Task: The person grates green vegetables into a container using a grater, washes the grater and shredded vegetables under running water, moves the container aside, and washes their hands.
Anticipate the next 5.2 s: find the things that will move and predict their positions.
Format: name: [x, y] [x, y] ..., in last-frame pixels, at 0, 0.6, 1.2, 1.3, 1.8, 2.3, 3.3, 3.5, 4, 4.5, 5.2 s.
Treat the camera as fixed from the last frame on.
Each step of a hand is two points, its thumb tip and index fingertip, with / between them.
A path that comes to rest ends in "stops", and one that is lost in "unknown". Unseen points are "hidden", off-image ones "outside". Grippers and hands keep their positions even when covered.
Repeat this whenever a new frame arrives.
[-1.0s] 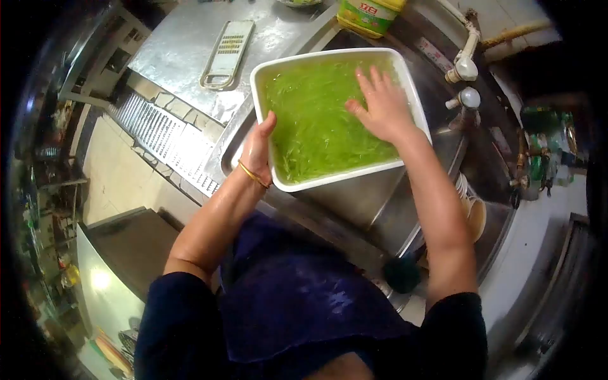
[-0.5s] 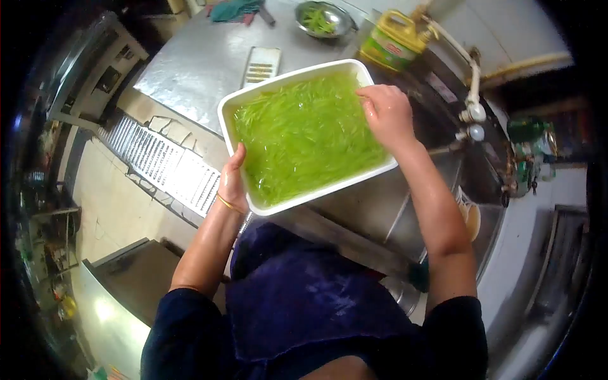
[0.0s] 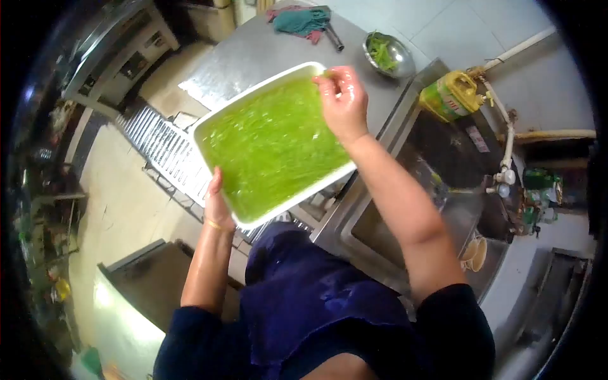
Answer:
white rectangular tub of shredded green vegetables: [274, 144] [246, 116] [271, 87] stops
left hand: [218, 167]/[236, 161] [204, 141]/[221, 132] [340, 125]/[313, 103] [399, 152]/[394, 137] [456, 166]/[461, 174] [448, 170]/[452, 175] [451, 164]/[455, 172] [472, 159]/[480, 171] [495, 173]/[500, 187] [504, 180]/[508, 193] [508, 198]/[511, 209]
right hand: [324, 78]/[326, 76] [499, 121]/[501, 132] [505, 178]/[510, 169] [500, 184]/[505, 175] [461, 173]/[460, 171] [459, 186]/[457, 180] [463, 182]/[457, 173] [478, 177]/[474, 168] [478, 181]/[473, 171] [482, 181]/[476, 171] [488, 184]/[483, 174]

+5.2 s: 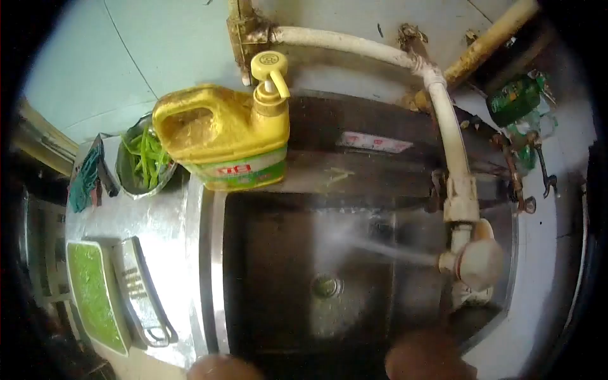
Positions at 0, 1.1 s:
left hand: outside [340, 230]/[361, 234]
right hand: [400, 312]/[375, 296] [382, 242]/[367, 236]

